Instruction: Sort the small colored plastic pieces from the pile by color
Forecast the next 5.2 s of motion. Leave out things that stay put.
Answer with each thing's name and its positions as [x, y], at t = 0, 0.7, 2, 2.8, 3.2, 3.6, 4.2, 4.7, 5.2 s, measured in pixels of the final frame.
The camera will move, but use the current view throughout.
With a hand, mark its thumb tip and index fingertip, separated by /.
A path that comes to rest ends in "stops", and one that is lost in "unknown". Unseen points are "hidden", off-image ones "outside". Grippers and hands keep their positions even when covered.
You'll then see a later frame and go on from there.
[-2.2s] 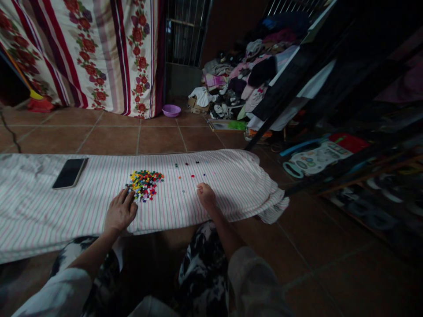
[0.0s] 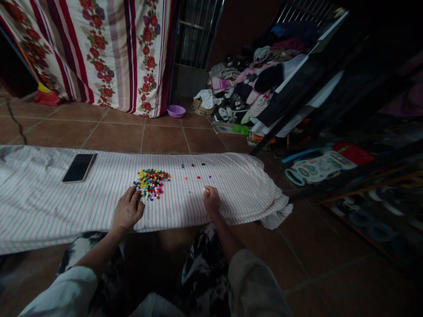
right hand: [207, 192]/[205, 188] [190, 188]/[184, 184] [159, 185]/[154, 184] [155, 179]/[152, 180] [155, 179]/[152, 180] [154, 179]/[153, 180] [155, 178]/[154, 180] [155, 180]/[154, 181] [152, 179]/[150, 180]

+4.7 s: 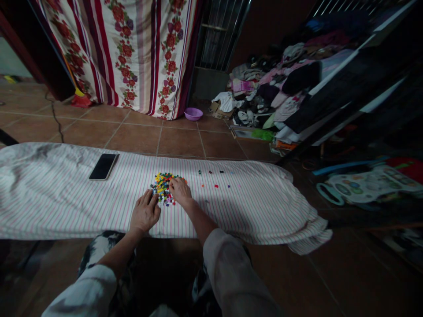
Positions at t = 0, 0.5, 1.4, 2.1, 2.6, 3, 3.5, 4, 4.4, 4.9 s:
orange plastic piece: hidden [167, 183] hidden [203, 183] stops

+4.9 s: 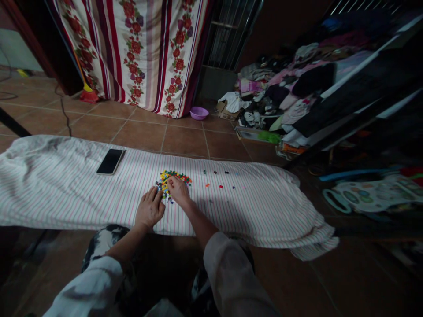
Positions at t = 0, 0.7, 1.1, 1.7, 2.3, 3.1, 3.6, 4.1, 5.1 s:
pale cream plastic piece: [168, 180] [191, 186] [230, 196] [241, 203] [241, 202] [241, 202] hidden hidden hidden
right hand: [169, 182]/[166, 183] [192, 189]/[188, 187] [231, 199]/[226, 198] [245, 205]/[240, 205] [245, 204]/[240, 203] [244, 204]/[240, 201] [244, 202]/[243, 198] [199, 187]/[195, 185] [166, 175]/[165, 177]

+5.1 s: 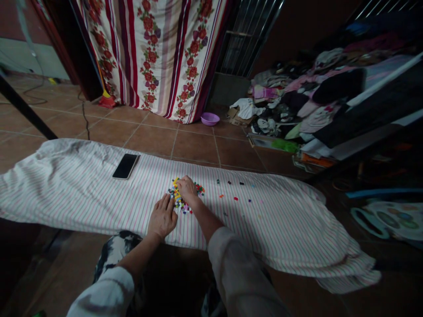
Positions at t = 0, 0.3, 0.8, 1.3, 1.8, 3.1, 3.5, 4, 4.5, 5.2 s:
yellow plastic piece: hidden hidden [174, 182] [181, 182] [188, 190] [250, 213] [276, 222] [271, 218] stops
right hand: [179, 183]/[177, 185] [179, 180]/[178, 183] [178, 180]/[178, 180] [182, 184]/[180, 182] [190, 194]/[187, 191] [252, 218]/[247, 212] [279, 226]/[273, 221] [275, 221]/[270, 217] stops

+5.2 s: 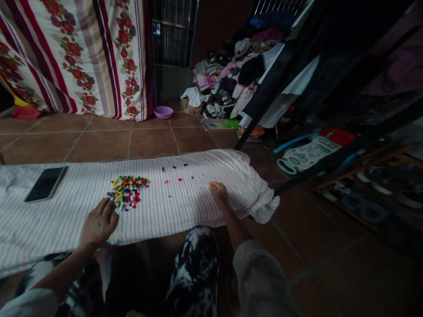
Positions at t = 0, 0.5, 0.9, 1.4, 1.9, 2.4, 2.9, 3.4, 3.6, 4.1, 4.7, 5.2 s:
left hand: [113, 213]/[114, 203] [114, 213]/[115, 203] [113, 212]/[114, 203] [114, 212]/[115, 201] [120, 212]/[111, 197] [127, 208]/[123, 192] [124, 214]/[122, 198] [137, 205]/[137, 192] [140, 205]/[140, 193] [123, 214]/[126, 199] [124, 216]/[130, 202] [123, 215]/[127, 201]
right hand: [212, 187]/[209, 185] [213, 189]/[209, 185] [210, 187]/[207, 183] [172, 197]/[169, 193] [172, 196]/[170, 194] [172, 196]/[170, 195] [171, 197]/[170, 194] [170, 197]/[170, 194] [170, 198]/[169, 194] [172, 199]/[169, 196] [171, 196]/[170, 191] [139, 188]/[133, 185]

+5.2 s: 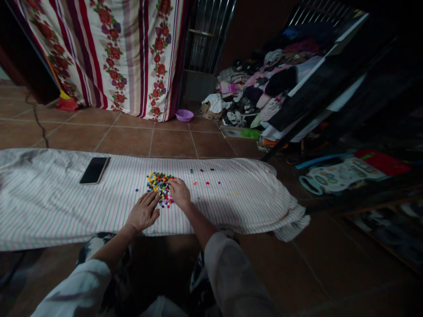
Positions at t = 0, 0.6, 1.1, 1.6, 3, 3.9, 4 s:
black plastic piece: hidden hidden [163, 179] [184, 175] [213, 169] stops
right hand: [172, 186]/[166, 183] [164, 186]/[160, 185] [164, 182]/[160, 181] [186, 179]/[181, 176] [215, 173]/[214, 170] [199, 171]/[195, 169] [191, 174]/[187, 172]

